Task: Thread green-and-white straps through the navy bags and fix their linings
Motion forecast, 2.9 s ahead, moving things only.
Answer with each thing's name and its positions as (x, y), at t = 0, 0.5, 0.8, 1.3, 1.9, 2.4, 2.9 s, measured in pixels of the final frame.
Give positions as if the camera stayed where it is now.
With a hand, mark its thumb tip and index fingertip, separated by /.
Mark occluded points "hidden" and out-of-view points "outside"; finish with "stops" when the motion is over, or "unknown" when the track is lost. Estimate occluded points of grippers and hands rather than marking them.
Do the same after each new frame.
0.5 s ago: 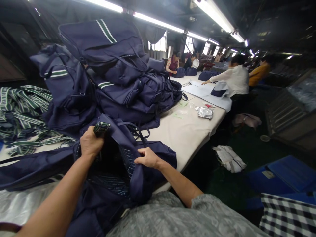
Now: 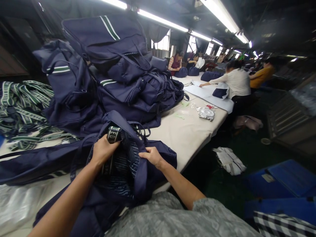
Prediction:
navy duffel bag with patterned lining: (121, 161) (119, 158) (118, 161) (115, 161) (110, 161) (117, 159) (113, 161)
folded green-and-white lettered strap: (112, 144) (138, 179) (113, 158) (117, 154) (111, 160) (122, 156) (120, 161)
left hand: (119, 141)/(114, 140) (128, 191)/(131, 187) (121, 152)/(117, 154) (124, 151)/(116, 149) (120, 149)/(115, 152) (128, 151)/(124, 150) (128, 159)/(127, 157)
right hand: (138, 155)/(141, 157) (135, 154)/(137, 154) (134, 153)/(134, 154) (132, 154)/(130, 154) (132, 147)/(128, 135) (144, 144)/(142, 133) (139, 146)/(136, 136)

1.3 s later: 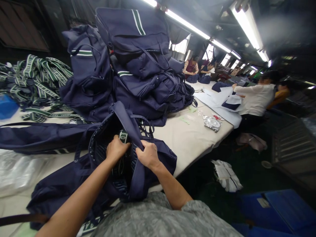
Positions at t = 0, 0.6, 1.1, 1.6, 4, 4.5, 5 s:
folded green-and-white lettered strap: (122, 145) (116, 149) (126, 147) (125, 152) hidden hidden hidden
left hand: (130, 143)/(122, 140) (127, 141)/(121, 142) (133, 144)/(129, 142) (133, 152)/(132, 150) unknown
right hand: (138, 148)/(136, 147) (140, 142)/(138, 129) (151, 140)/(151, 129) (147, 142)/(145, 131) unknown

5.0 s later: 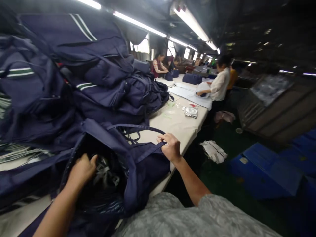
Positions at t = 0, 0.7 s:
navy duffel bag with patterned lining: (106, 171) (123, 163)
right hand: (159, 139)/(156, 138) (149, 133)/(157, 122)

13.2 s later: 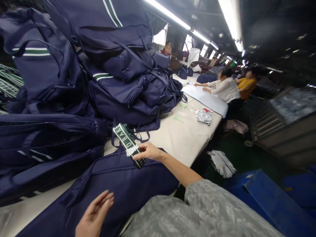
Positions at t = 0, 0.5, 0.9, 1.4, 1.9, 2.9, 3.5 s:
green-and-white strap bundle with white band: (129, 146) (138, 187) (138, 191) (153, 158) (176, 149) hidden (179, 150)
flat navy bag with stripes: (101, 191) (101, 191) (101, 191) (101, 191) (101, 191) (152, 161) (134, 171)
right hand: (134, 159)/(132, 154) (141, 188)/(138, 192) (143, 203)/(134, 196) (168, 158)/(162, 152) (180, 152)/(178, 148) (177, 156)/(174, 148) (127, 206)/(127, 197)

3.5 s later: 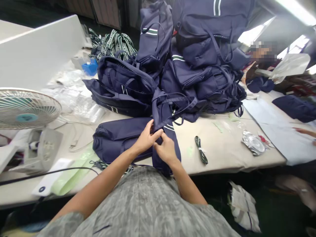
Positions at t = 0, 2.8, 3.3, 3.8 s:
flat navy bag with stripes: (164, 132) (169, 136) (167, 129) (172, 134)
left hand: (161, 131)/(155, 121) (171, 124)/(167, 113) (173, 129)/(165, 121) (173, 133)/(166, 124)
right hand: (155, 142)/(157, 138) (170, 127)/(170, 123) (172, 138)/(173, 137) (182, 161)/(179, 155)

